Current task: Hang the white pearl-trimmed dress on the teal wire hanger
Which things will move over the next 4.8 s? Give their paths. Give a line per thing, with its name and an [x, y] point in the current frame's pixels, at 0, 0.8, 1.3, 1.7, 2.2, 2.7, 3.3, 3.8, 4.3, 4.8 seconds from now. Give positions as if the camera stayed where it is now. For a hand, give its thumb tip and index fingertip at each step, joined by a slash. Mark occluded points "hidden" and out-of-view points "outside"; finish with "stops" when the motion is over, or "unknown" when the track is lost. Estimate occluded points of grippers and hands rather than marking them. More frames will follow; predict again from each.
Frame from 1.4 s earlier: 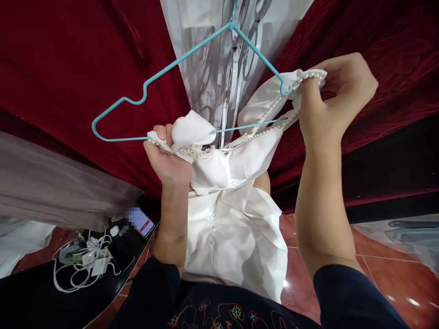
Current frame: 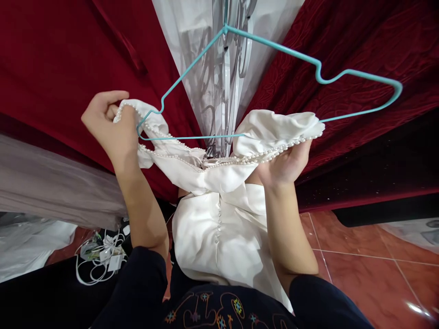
left hand: [127, 107]/[127, 99] [186, 123]/[199, 119] [183, 125]/[189, 131] [184, 128]/[190, 132] [195, 135]/[203, 136] [153, 117]/[145, 94] [167, 147]/[168, 145] [200, 152]/[191, 140] [191, 160]/[188, 160] [175, 152]/[171, 143]
right hand: [313, 124]/[278, 116] [304, 122]/[274, 124] [369, 96]/[401, 70] [252, 118]/[268, 105] [261, 119]/[237, 128] [273, 125]/[247, 137] [247, 131]/[239, 137] [237, 132]/[233, 136] [240, 133]/[237, 136] [242, 131]/[239, 135]

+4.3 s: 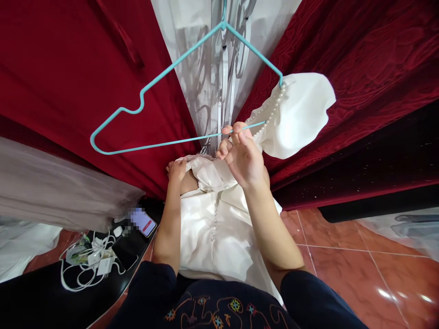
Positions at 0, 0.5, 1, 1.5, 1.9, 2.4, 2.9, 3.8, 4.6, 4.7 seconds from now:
left hand: [186, 159]/[183, 159] [170, 150]/[167, 141] [152, 134]/[176, 153] [147, 126]/[166, 153] [151, 129]/[170, 154] [183, 138]/[183, 141] [109, 117]/[108, 96] [124, 113]/[128, 93] [153, 117]/[154, 109] [170, 118]/[168, 117]
right hand: [237, 132]/[234, 135] [239, 130]/[235, 134] [244, 134]/[236, 132] [294, 97]/[288, 82] [347, 109]/[332, 110] [269, 122]/[263, 124] [272, 127]/[264, 125] stops

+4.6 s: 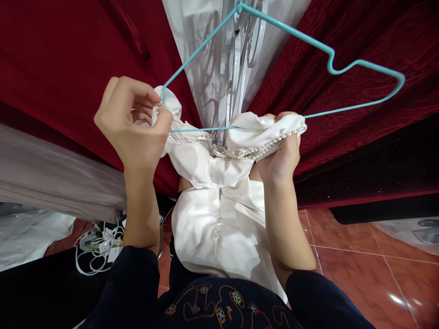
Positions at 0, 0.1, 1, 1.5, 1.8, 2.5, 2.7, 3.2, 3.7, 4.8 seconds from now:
white pearl-trimmed dress: [219, 196] [219, 197] [228, 191] [226, 192] [224, 190] [222, 192] [223, 192] [220, 194] [222, 194] [224, 197]
teal wire hanger: [240, 8] [240, 9] [228, 7] [226, 8] [227, 7] [230, 10] [230, 9] [235, 6] stops
left hand: [159, 110]/[160, 101] [176, 111]/[174, 109] [178, 108]/[189, 122] [178, 110]/[189, 123] [180, 110]/[190, 123] [181, 109]/[192, 124] [182, 109]/[193, 123] [185, 119]/[203, 121] [174, 116]/[153, 97] [168, 121]/[187, 138]
right hand: [284, 123]/[276, 121] [283, 124]/[276, 121] [352, 114]/[390, 103] [307, 99]/[323, 86] [322, 80]/[345, 77] [274, 115]/[296, 113] [257, 151]/[258, 156] [257, 110]/[246, 130] [245, 131]/[247, 138] [236, 131]/[241, 131]

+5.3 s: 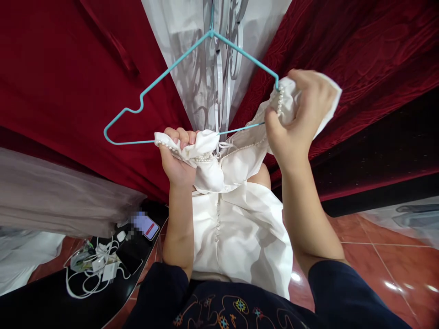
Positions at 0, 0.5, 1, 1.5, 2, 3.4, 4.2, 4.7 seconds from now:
white pearl-trimmed dress: [223, 201] [229, 204] [223, 216] [233, 207] [220, 215] [238, 202] [227, 202] [231, 210]
teal wire hanger: [212, 33] [209, 32] [217, 37] [217, 44] [219, 43] [214, 23] [210, 30] [221, 24]
left hand: [151, 129]/[172, 148] [156, 128]/[173, 146] [168, 132]/[182, 142] [120, 149]/[116, 140] [173, 120]/[168, 105] [177, 129]/[190, 147] [171, 125]/[183, 145] [197, 145]/[210, 142]
right hand: [272, 109]/[289, 75] [371, 114]/[350, 110] [332, 112]/[286, 135] [332, 99]/[295, 129] [325, 110]/[292, 132] [379, 65]/[430, 42] [253, 140]/[263, 143] [293, 127]/[274, 130]

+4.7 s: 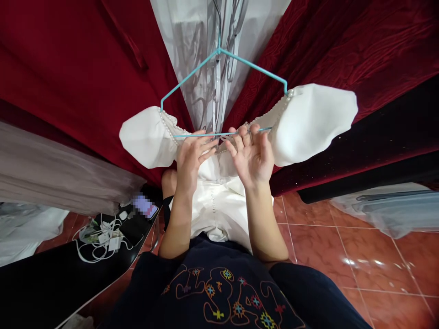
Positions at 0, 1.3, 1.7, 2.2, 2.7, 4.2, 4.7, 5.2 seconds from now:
white pearl-trimmed dress: [219, 187] [215, 181] [212, 181] [214, 180] [216, 181] [203, 178] [204, 176] [210, 172]
left hand: [197, 140]/[207, 137] [152, 136]/[148, 133] [189, 136]/[186, 132] [180, 127]/[189, 133] [185, 130]/[193, 134] [136, 96]/[127, 87] [125, 95]/[126, 89] [151, 103]/[159, 100]
right hand: [267, 130]/[254, 131] [256, 123]/[245, 133] [252, 126]/[239, 135] [277, 135]/[268, 137] [286, 93]/[275, 94] [264, 132]/[262, 135] [262, 132]/[261, 134] [263, 129]/[259, 131]

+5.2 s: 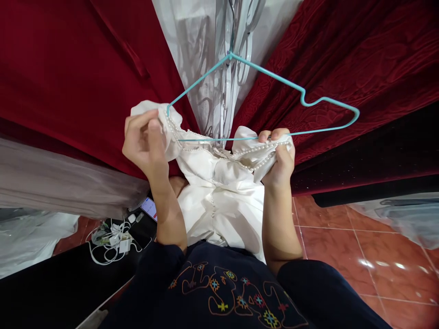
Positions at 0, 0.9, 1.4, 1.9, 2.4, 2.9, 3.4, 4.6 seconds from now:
teal wire hanger: [231, 56] [226, 55] [221, 56] [220, 56] [225, 56] [225, 56] [226, 56] [222, 55]
left hand: [154, 119]/[162, 114] [176, 127]/[191, 151] [174, 127]/[186, 147] [175, 125]/[187, 148] [201, 135]/[207, 133] [171, 132]/[158, 94] [109, 130]/[103, 108] [190, 137]/[184, 135]
right hand: [280, 139]/[274, 140] [346, 115]/[363, 119] [312, 116]/[331, 105] [244, 141]/[259, 136] [224, 133]/[223, 133] [226, 135]/[226, 138] [225, 134]/[227, 138] [264, 129]/[269, 122]

